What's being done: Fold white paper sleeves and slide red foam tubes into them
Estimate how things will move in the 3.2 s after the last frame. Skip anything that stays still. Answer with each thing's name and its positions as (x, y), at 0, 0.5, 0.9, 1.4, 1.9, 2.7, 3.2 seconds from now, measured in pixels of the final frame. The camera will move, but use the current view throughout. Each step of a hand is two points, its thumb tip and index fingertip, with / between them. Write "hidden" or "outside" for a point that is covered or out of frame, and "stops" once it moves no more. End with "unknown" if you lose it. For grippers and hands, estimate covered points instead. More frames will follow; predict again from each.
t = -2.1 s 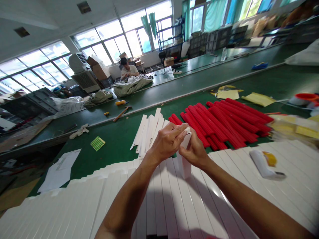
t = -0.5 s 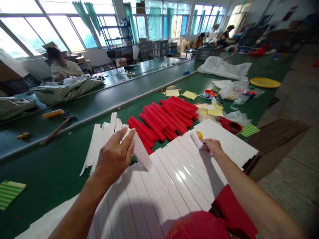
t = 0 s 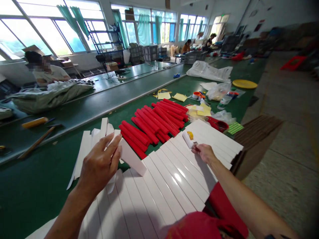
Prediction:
white paper sleeve: (131, 156) (126, 163) (126, 163) (124, 157) (128, 169) outside outside
left hand: (121, 147)/(123, 135) (123, 148)/(127, 136) (129, 149)/(117, 130) (129, 150)/(110, 131) (127, 154)/(127, 139) (92, 206)/(78, 199) (90, 193)/(64, 189)
right hand: (196, 142)/(197, 145) (178, 146)/(182, 147) (124, 145)/(130, 146) (117, 146)/(131, 142) (121, 146)/(133, 149) (112, 187)/(115, 186) (99, 163)/(103, 165)

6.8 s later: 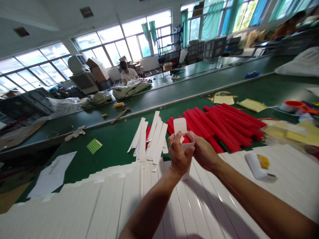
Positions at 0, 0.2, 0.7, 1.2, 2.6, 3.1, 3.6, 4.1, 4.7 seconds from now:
white paper sleeve: (186, 150) (186, 152) (186, 157) (185, 159) (190, 153) (186, 154) (182, 158) (185, 156) (187, 153)
left hand: (194, 148)/(181, 133) (179, 142)/(185, 140) (181, 143)/(181, 132) (182, 141)/(184, 130) (183, 140)/(189, 130) (180, 141)/(186, 130) (180, 141)/(183, 131) (189, 146)/(182, 128) (190, 155)/(187, 137)

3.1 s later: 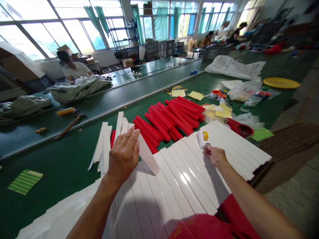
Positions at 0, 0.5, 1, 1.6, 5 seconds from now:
white paper sleeve: (147, 154) (144, 160) (144, 158) (149, 152) hidden
left hand: (140, 142)/(144, 129) (140, 142)/(142, 130) (148, 145)/(138, 128) (151, 153)/(146, 136) (105, 130)/(100, 131)

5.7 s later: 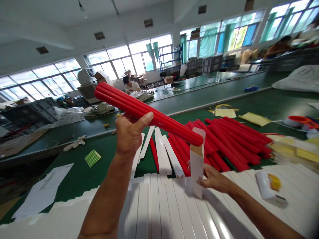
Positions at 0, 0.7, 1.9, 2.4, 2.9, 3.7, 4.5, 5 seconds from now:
white paper sleeve: (197, 169) (193, 174) (192, 183) (196, 181) (196, 181) (198, 173) (206, 168) (204, 166)
red foam tube bundle: (149, 114) (189, 80) (185, 113) (199, 147) (196, 151) (198, 159) hidden hidden
left hand: (154, 113)/(147, 110) (203, 130)/(188, 115) (199, 131)/(191, 123) (189, 152)/(185, 138) (185, 132)/(192, 130) (186, 144)/(196, 152) (200, 143)/(203, 140) (205, 148)/(202, 135)
right hand: (196, 183)/(188, 169) (194, 188)/(185, 176) (192, 184)/(183, 166) (200, 184)/(182, 159) (202, 186)/(181, 158) (195, 174)/(185, 160) (206, 145)/(207, 142) (201, 156)/(199, 144)

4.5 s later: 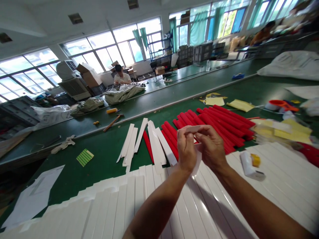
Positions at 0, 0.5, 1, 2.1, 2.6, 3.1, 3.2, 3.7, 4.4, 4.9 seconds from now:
white paper sleeve: (196, 157) (198, 156) (195, 153) (202, 152) (210, 152) (207, 155) (209, 156) (198, 157) (204, 165) (203, 164)
left hand: (190, 133)/(193, 129) (195, 137)/(192, 124) (194, 138)/(195, 130) (195, 140)/(197, 129) (196, 139)/(199, 129) (193, 140)/(196, 130) (194, 141)/(197, 130) (200, 141)/(203, 126) (206, 142)/(207, 134) (205, 144)/(196, 124)
right hand: (196, 134)/(197, 131) (191, 145)/(189, 134) (184, 147)/(187, 140) (211, 149)/(217, 140) (253, 168)/(265, 169) (265, 162)/(262, 165) (267, 167)/(264, 169) (259, 177)/(267, 177) (230, 153)/(230, 153) (206, 139)/(211, 139)

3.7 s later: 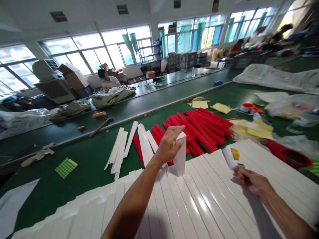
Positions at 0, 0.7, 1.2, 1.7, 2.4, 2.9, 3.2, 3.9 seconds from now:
white paper sleeve: (179, 156) (185, 163) (184, 161) (181, 163) (162, 187) (136, 213) (138, 199) (116, 196)
white paper sleeve: (114, 148) (114, 148) (114, 148) (114, 148) (114, 148) (114, 148) (112, 148) (127, 138)
left hand: (185, 141)/(187, 128) (190, 143)/(190, 135) (189, 144)/(181, 126) (192, 148)/(197, 135) (176, 150)/(162, 139) (131, 160)/(126, 161) (111, 161)/(106, 160) (93, 133)/(105, 132)
right hand: (237, 171)/(243, 171) (211, 151)/(211, 151) (189, 140)/(194, 140) unknown

